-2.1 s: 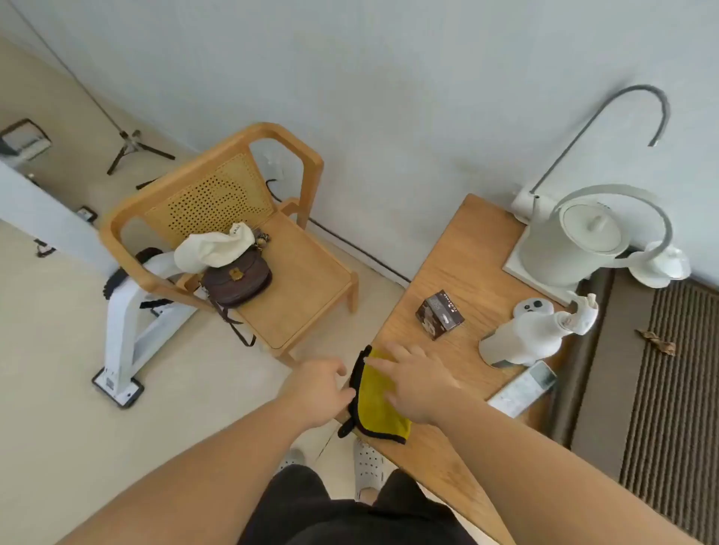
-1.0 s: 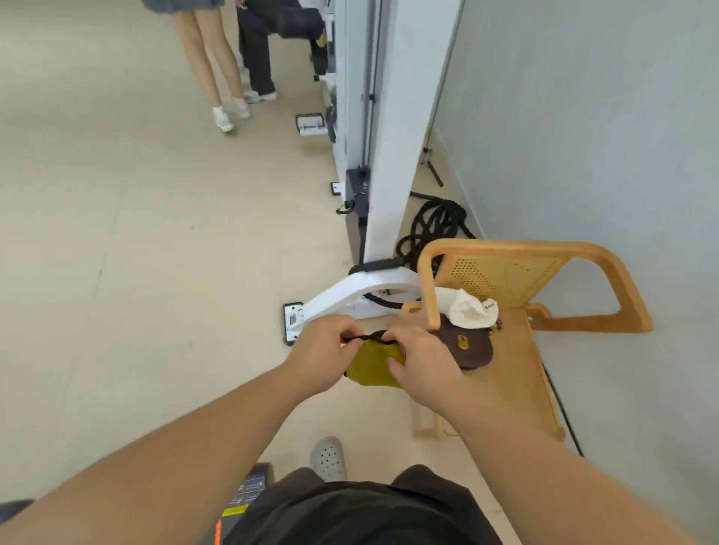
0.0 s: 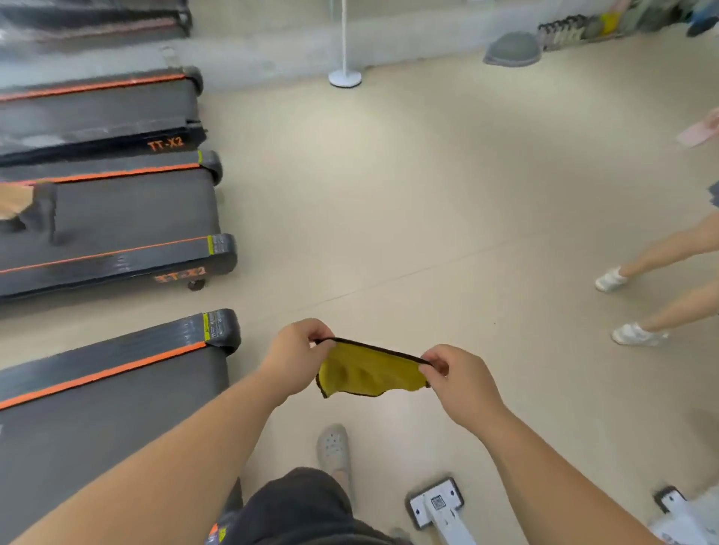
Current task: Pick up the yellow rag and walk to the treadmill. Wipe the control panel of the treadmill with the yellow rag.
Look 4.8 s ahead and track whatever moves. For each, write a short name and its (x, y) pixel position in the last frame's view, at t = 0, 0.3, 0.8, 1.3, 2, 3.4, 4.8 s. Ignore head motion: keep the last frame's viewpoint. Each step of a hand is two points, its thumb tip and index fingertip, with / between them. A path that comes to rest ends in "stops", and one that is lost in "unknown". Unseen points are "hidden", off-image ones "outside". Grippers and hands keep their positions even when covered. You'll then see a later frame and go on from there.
yellow rag with black trim: (372, 369) (319, 293) (176, 222) (15, 254) outside hidden hidden
left hand: (329, 341)/(334, 344) (278, 280)/(274, 285) (130, 250)/(131, 250) outside outside unknown
right hand: (424, 369)/(419, 372) (352, 261)/(347, 263) (208, 200)/(204, 200) (30, 217)/(27, 215) outside unknown

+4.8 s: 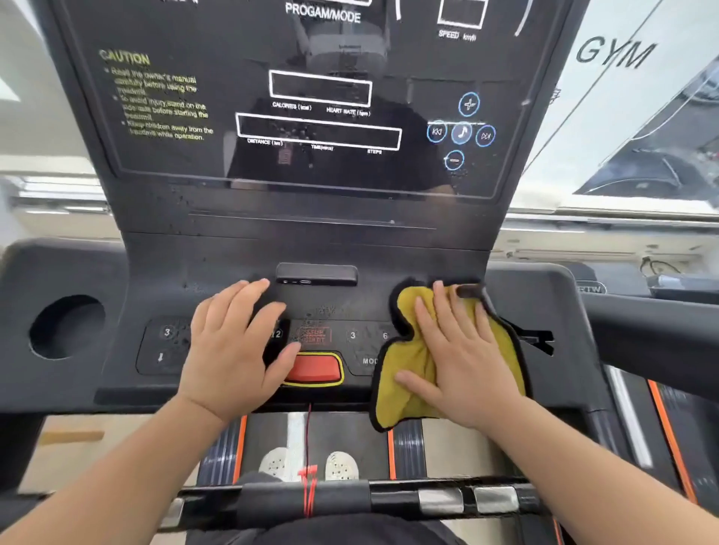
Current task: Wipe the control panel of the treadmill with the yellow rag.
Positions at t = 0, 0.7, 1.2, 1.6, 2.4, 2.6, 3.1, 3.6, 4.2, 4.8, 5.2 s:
yellow rag with black trim: (447, 353) (455, 350) (405, 350) (418, 350) (477, 350) (455, 315) (473, 336) (448, 349) (440, 318) (433, 317) (439, 334)
right hand: (397, 365)/(419, 299) (408, 354)/(439, 283) (399, 358)/(429, 302) (342, 331)/(400, 284) (427, 341)/(436, 293) (396, 296)/(442, 258) (422, 337)/(425, 284) (412, 384)/(389, 331) (403, 340)/(387, 287) (384, 355)/(373, 291) (393, 329)/(391, 283)

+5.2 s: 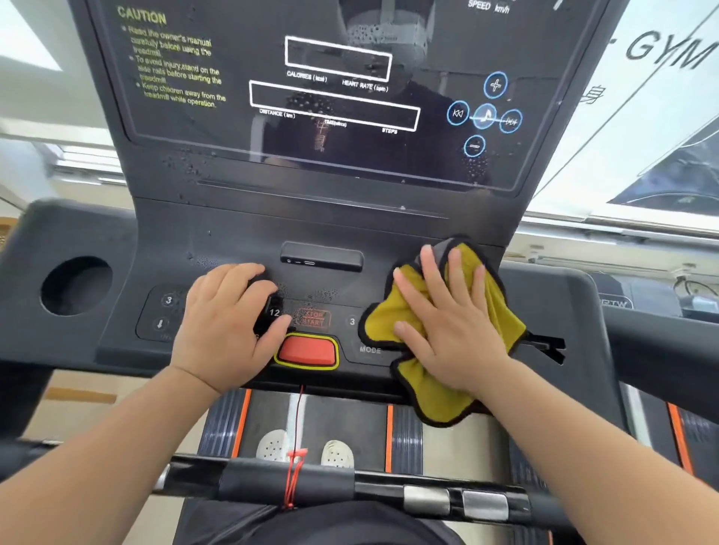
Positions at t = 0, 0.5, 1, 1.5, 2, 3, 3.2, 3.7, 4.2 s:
yellow rag with black trim: (444, 329) (460, 336) (456, 340) (413, 336) (358, 337) (265, 327) (237, 322) (241, 321) (207, 325)
left hand: (281, 313)/(264, 293) (282, 313)/(266, 294) (281, 314)/(265, 294) (279, 318)/(269, 295) (157, 294)/(152, 263) (93, 284)/(100, 259) (94, 284)/(105, 259) (76, 270)/(97, 257) (71, 266)/(98, 254)
right hand: (396, 320)/(399, 273) (416, 341)/(417, 288) (406, 350)/(413, 295) (355, 347)/(377, 291) (281, 295)/(358, 271) (200, 333)/(253, 280) (159, 301)/(239, 252) (180, 338)/(215, 280) (149, 382)/(151, 316)

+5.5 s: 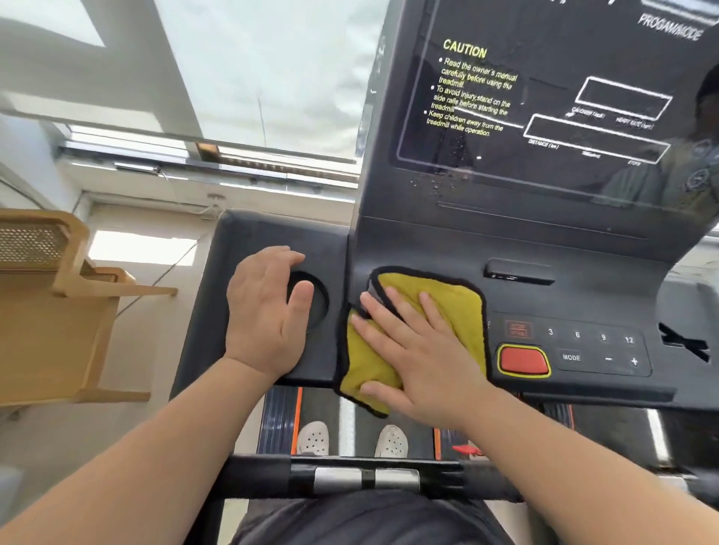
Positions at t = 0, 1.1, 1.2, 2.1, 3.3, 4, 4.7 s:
yellow rag with black trim: (413, 339) (433, 323) (440, 340) (477, 335) (439, 323) (443, 278) (477, 172)
left hand: (302, 271)/(299, 260) (323, 284)/(305, 261) (327, 294)/(304, 259) (321, 297)/(304, 260) (313, 299)/(304, 263) (382, 204)/(375, 114) (388, 68)/outside
right hand: (362, 380)/(357, 316) (370, 331)/(384, 272) (377, 374)/(384, 310) (424, 343)/(434, 288) (377, 328)/(388, 262) (404, 261)/(456, 204) (406, 182)/(435, 89)

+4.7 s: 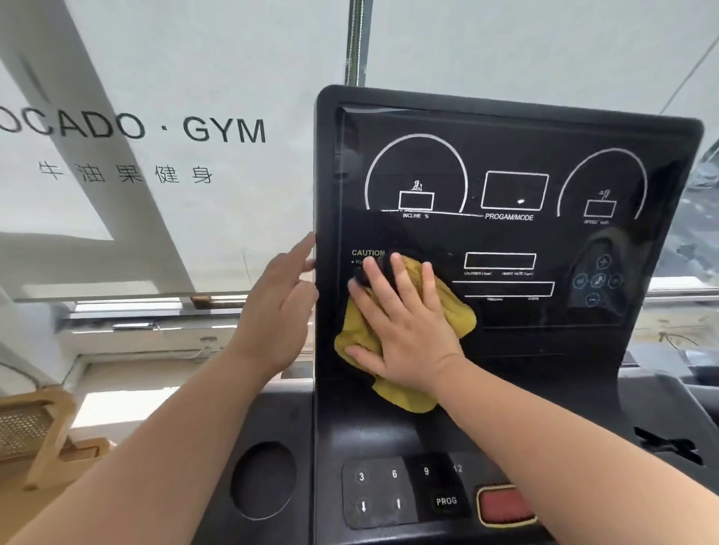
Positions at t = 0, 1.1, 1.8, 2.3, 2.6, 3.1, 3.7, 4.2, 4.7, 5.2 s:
yellow rag with black trim: (404, 328) (406, 277) (389, 288) (433, 183) (397, 266) (497, 228) (422, 279) (399, 163) (477, 290) (448, 239)
left hand: (305, 286)/(316, 229) (297, 288)/(312, 241) (299, 264)/(301, 229) (303, 258)/(318, 221) (321, 270)/(312, 223) (323, 270)/(317, 227) (304, 254)/(320, 225) (285, 269)/(312, 242) (351, 297)/(315, 253) (370, 325)/(312, 254)
right hand: (350, 343)/(355, 275) (358, 312)/(335, 242) (330, 309)/(340, 235) (368, 153)/(428, 89) (332, 280)/(338, 211) (435, 202)/(486, 141) (363, 290)/(368, 223) (331, 158)/(354, 76) (421, 294)/(432, 229) (383, 240)/(408, 164)

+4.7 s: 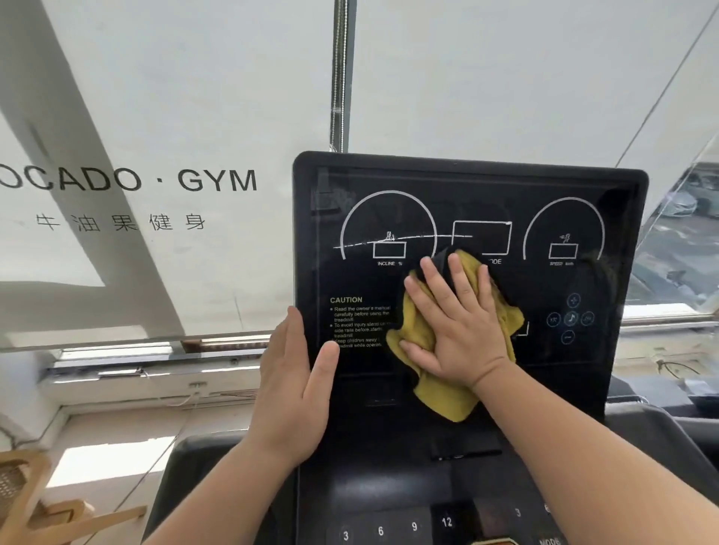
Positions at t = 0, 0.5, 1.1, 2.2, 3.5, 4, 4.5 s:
yellow rag with black trim: (455, 333) (422, 285) (531, 315) (548, 265) (460, 399) (517, 410) (579, 333)
left hand: (326, 348)/(294, 302) (350, 372)/(292, 303) (434, 406)/(403, 356) (435, 403)/(401, 355) (388, 465)/(356, 411) (432, 440)/(413, 378) (477, 395)/(462, 332)
right hand: (401, 337)/(409, 275) (360, 287)/(381, 216) (480, 335)/(467, 277) (489, 275)/(498, 210) (413, 434)/(390, 386) (472, 422)/(452, 382) (529, 333)/(556, 271)

